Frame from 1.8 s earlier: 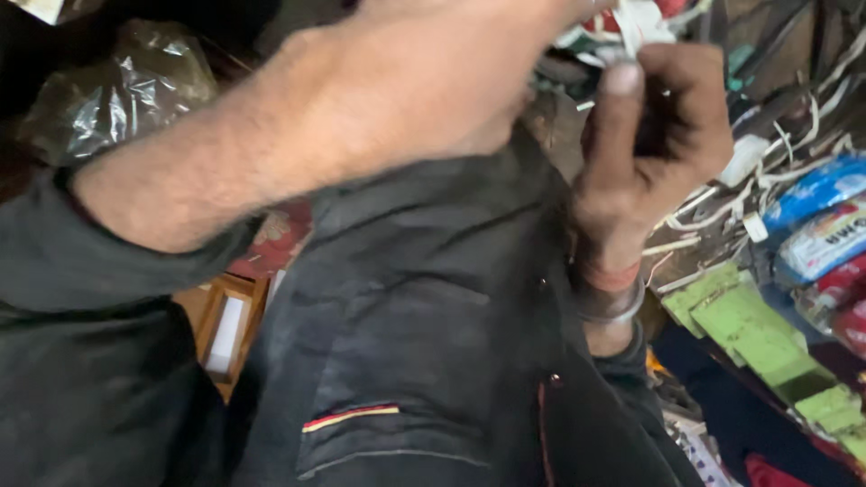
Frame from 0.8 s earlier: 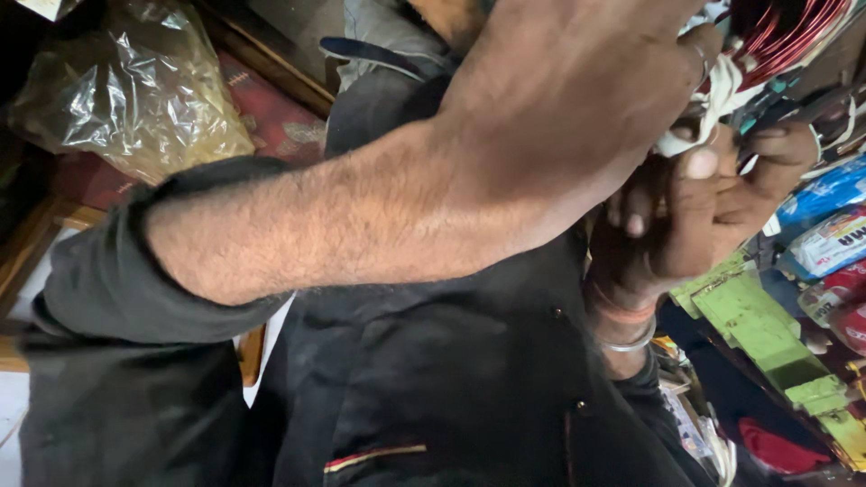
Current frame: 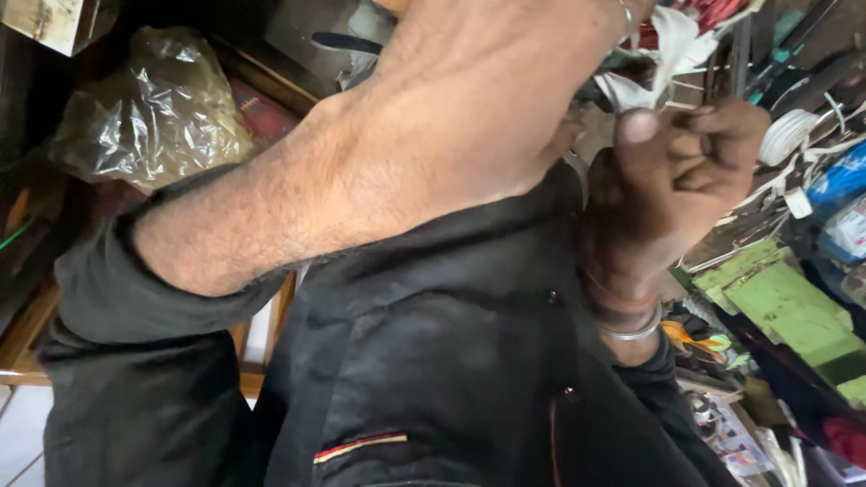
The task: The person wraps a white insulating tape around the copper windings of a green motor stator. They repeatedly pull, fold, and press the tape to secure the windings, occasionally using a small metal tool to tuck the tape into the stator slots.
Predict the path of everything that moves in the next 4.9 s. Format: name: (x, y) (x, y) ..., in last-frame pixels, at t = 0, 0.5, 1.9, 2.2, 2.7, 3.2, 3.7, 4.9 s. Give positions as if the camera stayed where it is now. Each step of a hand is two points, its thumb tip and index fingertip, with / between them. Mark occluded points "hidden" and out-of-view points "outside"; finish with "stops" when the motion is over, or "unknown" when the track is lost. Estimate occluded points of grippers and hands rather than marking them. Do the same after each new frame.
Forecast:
white cloth insulating tape: (655, 68) (641, 53) (622, 76) (634, 86) (622, 105) (617, 101) (600, 113) (603, 115)
right hand: (650, 112)/(698, 121) (642, 114)/(688, 114) (636, 120)/(634, 113) (642, 142)/(641, 134) (630, 164)/(615, 147) (609, 158)/(638, 148) (584, 173)/(659, 161) (585, 170)/(676, 154)

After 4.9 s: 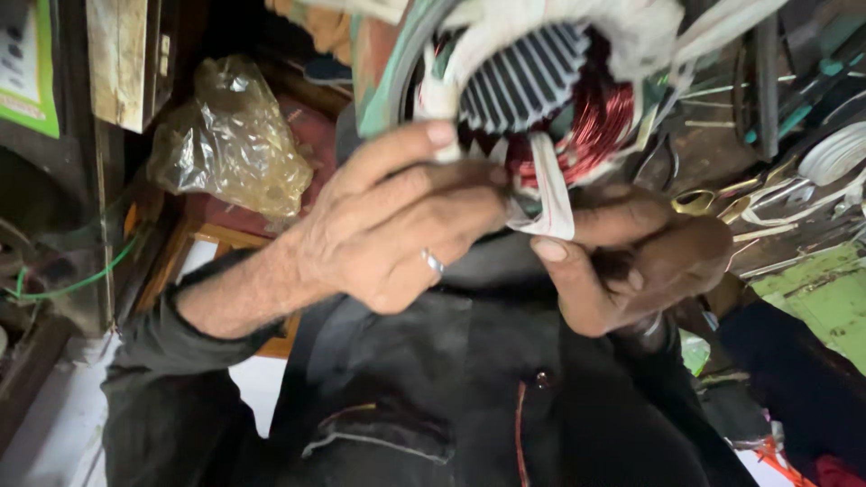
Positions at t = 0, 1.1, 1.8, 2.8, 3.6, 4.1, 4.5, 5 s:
white cloth insulating tape: (549, 192) (541, 109) (544, 158) (567, 220) (560, 225) (490, 202) (504, 207) (478, 253)
left hand: (471, 210)/(483, 195) (443, 226)/(451, 196) (488, 164)/(489, 128) (517, 196)/(512, 133) (527, 208)/(513, 159) unknown
right hand: (548, 228)/(634, 221) (558, 127)/(608, 111) (571, 182)/(580, 176) (691, 333)/(626, 304) (696, 327)/(641, 329) (510, 311)/(506, 308) (509, 272)/(508, 266) (472, 338)/(491, 340)

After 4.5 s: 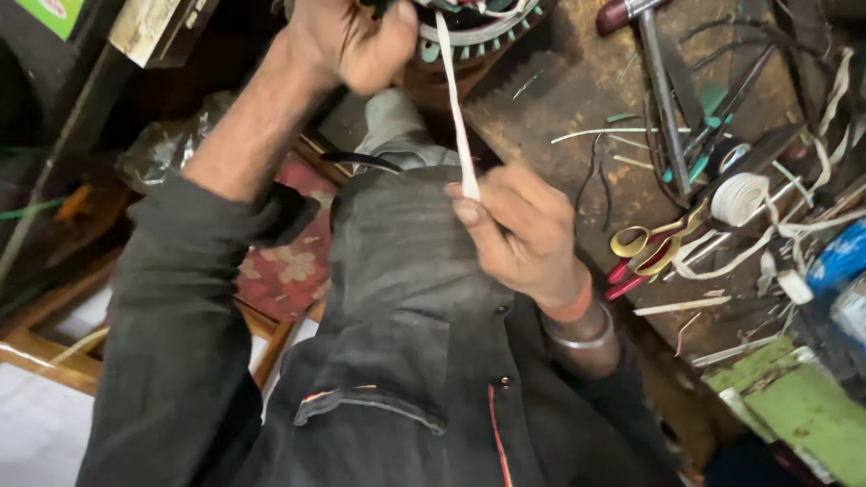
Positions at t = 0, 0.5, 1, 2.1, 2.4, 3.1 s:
white cloth insulating tape: (456, 115) (428, 142) (418, 110) (432, 118) (430, 119) (551, 196)
right hand: (456, 199)/(456, 186) (410, 260)/(430, 234) (446, 140)/(459, 113) (464, 126)/(461, 99) (457, 116)/(455, 92) (606, 249)/(644, 226)

